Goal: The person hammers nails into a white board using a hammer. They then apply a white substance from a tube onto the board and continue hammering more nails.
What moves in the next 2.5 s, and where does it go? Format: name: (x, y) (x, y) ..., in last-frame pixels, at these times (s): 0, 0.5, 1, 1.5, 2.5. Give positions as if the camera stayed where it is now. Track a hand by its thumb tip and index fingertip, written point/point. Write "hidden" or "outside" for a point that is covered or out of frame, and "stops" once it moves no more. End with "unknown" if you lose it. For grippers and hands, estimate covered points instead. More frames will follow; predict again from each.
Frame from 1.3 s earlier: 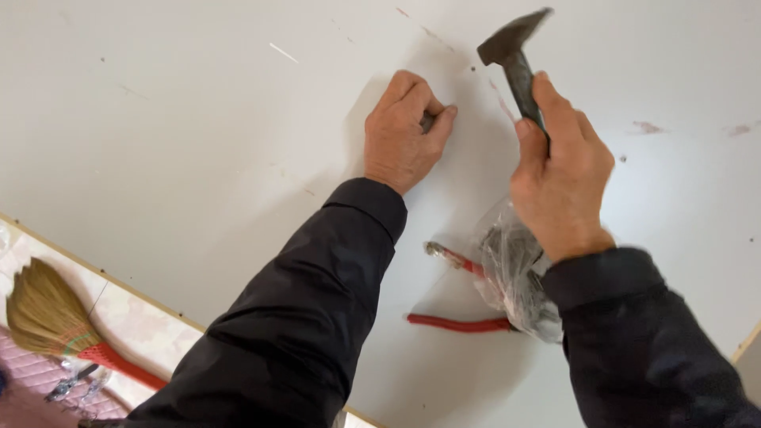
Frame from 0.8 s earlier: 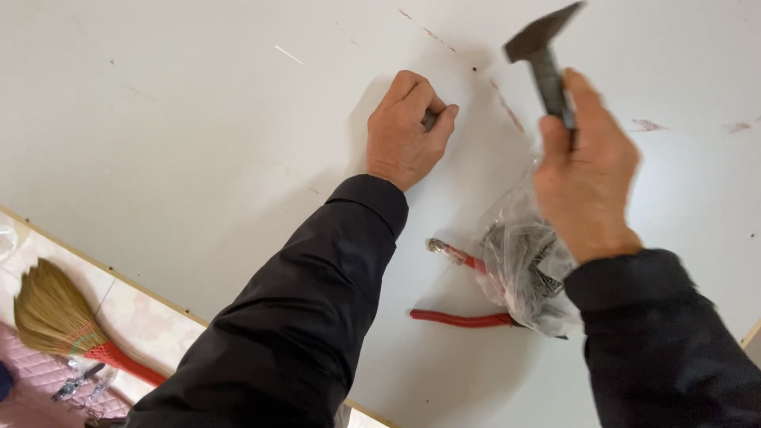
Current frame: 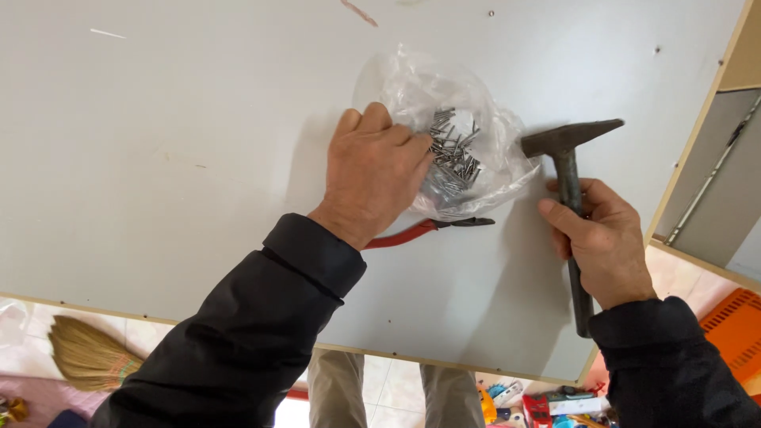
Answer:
small bunch of metal nails: hidden hidden hidden (446, 132) (241, 54)
left hand: (430, 147)/(414, 159) (402, 126)/(420, 138) (426, 124)/(432, 136) (433, 139)/(431, 142) (233, 41)/(243, 44)
right hand: (544, 202)/(549, 195) (546, 196)/(549, 191) (546, 194)/(549, 191) (544, 194)/(547, 191) (530, 191)/(534, 190)

